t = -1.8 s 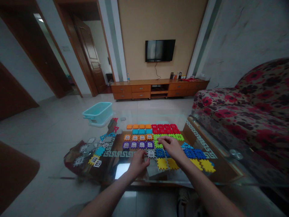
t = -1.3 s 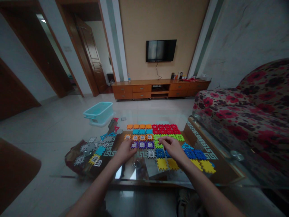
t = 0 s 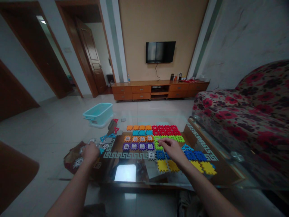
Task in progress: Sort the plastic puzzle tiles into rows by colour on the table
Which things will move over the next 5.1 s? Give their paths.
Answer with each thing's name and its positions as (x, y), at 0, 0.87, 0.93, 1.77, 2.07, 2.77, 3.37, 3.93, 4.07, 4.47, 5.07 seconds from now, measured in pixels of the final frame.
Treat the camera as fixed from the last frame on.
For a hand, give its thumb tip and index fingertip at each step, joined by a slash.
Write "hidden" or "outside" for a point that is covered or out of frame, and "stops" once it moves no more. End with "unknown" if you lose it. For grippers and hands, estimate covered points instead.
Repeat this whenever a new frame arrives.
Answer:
grey square puzzle tile: hidden (116, 140) (120, 144) (143, 159) (144, 155) (149, 151) (148, 152) (149, 151) (149, 151) (149, 150) (150, 147)
grey square puzzle tile: hidden hidden hidden hidden hidden hidden hidden (108, 139) (107, 138) (113, 139) (139, 147)
left hand: (95, 147)/(93, 146) (118, 135)/(118, 137) (123, 136)/(122, 138) (145, 151)/(146, 154) (140, 144)/(143, 146) (102, 143)/(96, 140) (116, 144)/(113, 139) (114, 144)/(113, 139) (114, 142)/(113, 137) (113, 141)/(114, 134) (139, 148)/(136, 143)
right hand: (160, 141)/(158, 142) (158, 143)/(156, 144) (157, 143)/(155, 145) (148, 157)/(146, 156) (149, 154)/(147, 153) (152, 149)/(150, 148) (151, 150)/(150, 149) (153, 148)/(150, 148) (153, 148)/(151, 148) (153, 148)/(151, 147) (153, 145)/(153, 145)

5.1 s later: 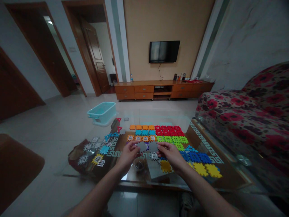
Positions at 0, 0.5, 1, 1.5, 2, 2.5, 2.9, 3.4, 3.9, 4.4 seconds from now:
grey square puzzle tile: (153, 146) (152, 148) (151, 150) (151, 155) (151, 155) (151, 155) (151, 156) (151, 156) (150, 150) (150, 152)
grey square puzzle tile: (142, 146) (148, 149) (150, 150) (150, 155) (150, 155) (151, 155) (150, 156) (150, 156) (149, 150) (150, 152)
left hand: (142, 147)/(139, 143) (148, 150)/(145, 145) (150, 156)/(146, 151) (150, 154)/(146, 150) (150, 153)/(147, 151) (150, 153)/(147, 151) (150, 154)/(147, 152) (150, 156)/(151, 154) (153, 160)/(151, 150) (152, 160)/(149, 146)
right hand: (157, 146)/(156, 145) (155, 147)/(154, 146) (153, 151)/(153, 151) (152, 153)/(151, 151) (152, 162)/(149, 147) (152, 163)/(149, 148) (153, 163)/(148, 149) (153, 163)/(148, 149) (154, 159)/(149, 144) (154, 159)/(149, 145)

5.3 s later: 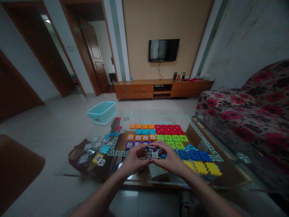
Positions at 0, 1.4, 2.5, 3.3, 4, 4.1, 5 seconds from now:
left hand: (153, 162)/(151, 147) (147, 154)/(152, 156) (152, 153)/(151, 156) (151, 153)/(151, 156) (153, 156)/(155, 158) (153, 155)/(155, 158) (149, 156)/(147, 155)
right hand: (154, 159)/(148, 146) (156, 160)/(152, 148) (153, 161)/(151, 149) (155, 162)/(151, 149) (155, 150)/(155, 155) (154, 150)/(154, 155) (159, 144)/(158, 150)

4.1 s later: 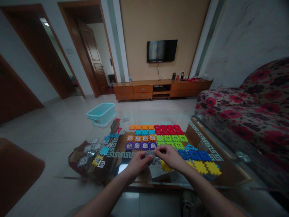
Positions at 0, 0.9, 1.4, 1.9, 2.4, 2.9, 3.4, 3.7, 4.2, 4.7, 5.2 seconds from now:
grey square puzzle tile: (151, 155) (154, 150) (153, 151) (153, 155) (155, 165) stops
left hand: (153, 156)/(155, 159) (149, 157)/(147, 156) (148, 157)/(148, 158) (148, 161)/(148, 166) (148, 169)/(149, 174) (149, 171)/(151, 175) stops
right hand: (154, 151)/(154, 156) (158, 144)/(158, 151) (157, 145)/(159, 153) (156, 148)/(161, 157) (159, 147)/(159, 153) (160, 149)/(158, 151) (159, 149)/(158, 152) (159, 150)/(158, 153) (161, 153)/(159, 156) (162, 157)/(162, 158) (161, 168)/(158, 162)

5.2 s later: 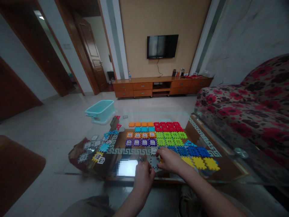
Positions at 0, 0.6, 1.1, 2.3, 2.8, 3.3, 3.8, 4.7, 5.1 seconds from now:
turquoise square puzzle tile: (104, 147) (104, 147) (104, 147) (104, 147) (104, 147) (104, 147) (105, 146) (106, 145) (111, 140)
left hand: (149, 169)/(151, 171) (149, 169)/(151, 171) (149, 169)/(151, 171) (150, 169)/(151, 170) (150, 169)/(152, 170) (150, 171)/(150, 169) (119, 143)/(116, 141) (108, 148)/(105, 141) (113, 142)/(111, 137)
right hand: (161, 164)/(158, 158) (160, 167)/(156, 159) (161, 167)/(157, 159) (163, 167)/(157, 158) (163, 166)/(158, 159) (163, 166)/(158, 157) (159, 160)/(153, 154) stops

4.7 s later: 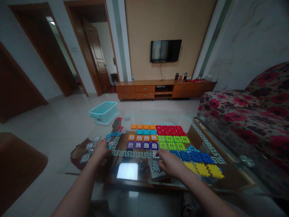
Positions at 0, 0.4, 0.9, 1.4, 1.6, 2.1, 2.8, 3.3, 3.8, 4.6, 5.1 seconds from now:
turquoise square puzzle tile: (108, 146) (113, 142) (142, 148) (144, 145) (145, 146) (145, 149) (126, 129) (130, 131) (130, 131) (131, 132) (133, 132)
left hand: (109, 149)/(107, 142) (115, 144)/(113, 138) (141, 144)/(138, 142) (144, 153)/(143, 140) (144, 154)/(143, 140) (144, 156)/(145, 144) (127, 132)/(125, 128) (128, 133)/(128, 129) unknown
right hand: (161, 162)/(157, 158) (162, 162)/(158, 158) (149, 153)/(148, 149) (148, 144)/(147, 144) (148, 145)/(147, 147) (149, 146)/(146, 145) (152, 147)/(149, 146) stops

